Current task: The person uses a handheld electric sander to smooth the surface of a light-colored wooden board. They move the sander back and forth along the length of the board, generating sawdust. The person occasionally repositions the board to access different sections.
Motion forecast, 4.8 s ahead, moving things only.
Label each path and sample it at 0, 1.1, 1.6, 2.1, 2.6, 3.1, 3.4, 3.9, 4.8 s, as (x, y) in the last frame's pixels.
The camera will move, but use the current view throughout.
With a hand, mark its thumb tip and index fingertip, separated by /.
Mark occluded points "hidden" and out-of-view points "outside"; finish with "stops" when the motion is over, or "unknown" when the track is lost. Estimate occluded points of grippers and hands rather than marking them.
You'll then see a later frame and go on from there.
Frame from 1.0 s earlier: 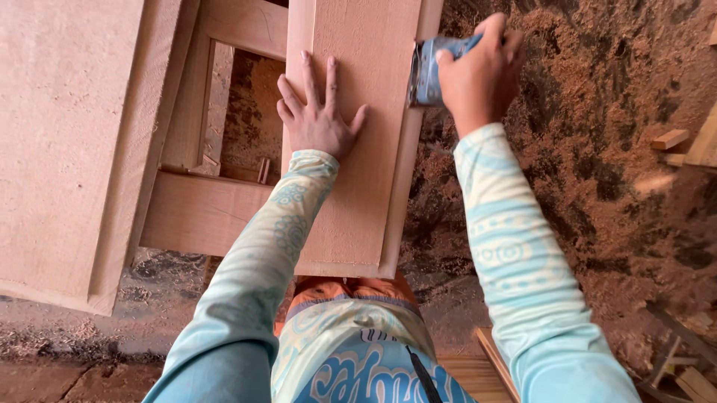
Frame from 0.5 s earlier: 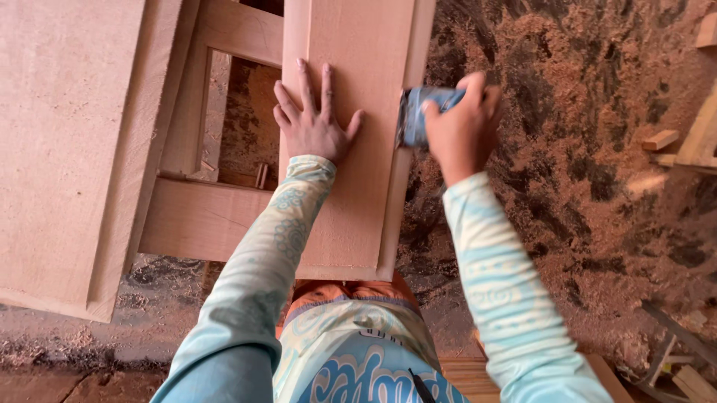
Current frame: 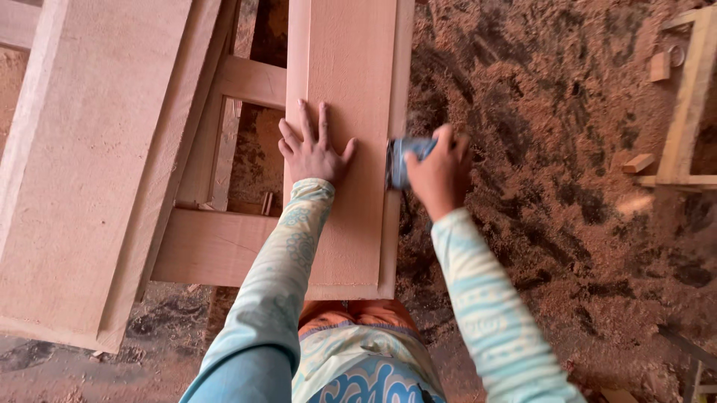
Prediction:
blue handheld electric sander: (414, 162) (422, 221) (420, 43) (412, 141) (405, 239) (438, 286) (428, 260) (432, 145) (453, 55)
narrow light wooden board with beveled edges: (347, 134) (352, 156) (349, 130) (346, 136) (339, 154) (342, 173) (341, 179) (362, 148) (371, 129)
left hand: (355, 139)/(321, 98) (355, 166)/(328, 123) (350, 170)/(325, 125) (346, 174)/(321, 131) (318, 165)/(281, 145) (297, 185)/(286, 194) (300, 193)/(271, 174) (352, 132)/(323, 99) (356, 133)/(326, 98)
right hand: (410, 157)/(434, 139) (414, 220)/(442, 203) (428, 32)/(460, 3) unknown

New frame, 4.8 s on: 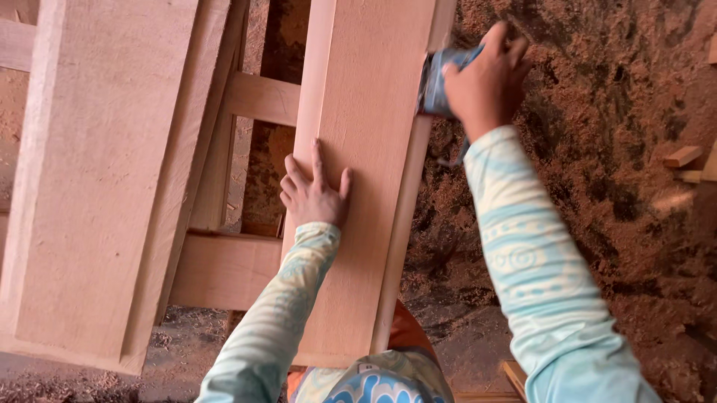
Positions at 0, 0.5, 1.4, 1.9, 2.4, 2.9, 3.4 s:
blue handheld electric sander: (450, 82) (398, 283) (416, 397) (363, 368) (382, 355) (402, 354) (407, 353)
narrow light wooden board with beveled edges: (364, 168) (335, 199) (353, 232) (373, 230) (372, 238) (373, 244) (373, 247)
left hand: (348, 172)/(313, 140) (321, 169)/(284, 143) (359, 272)/(334, 231) (411, 263)/(420, 224) stops
right hand: (453, 69)/(491, 35) (393, 282)/(419, 268) outside/(436, 382) (351, 385)/(373, 369) (371, 367)/(394, 357) (387, 365)/(411, 356) (392, 364)/(417, 354)

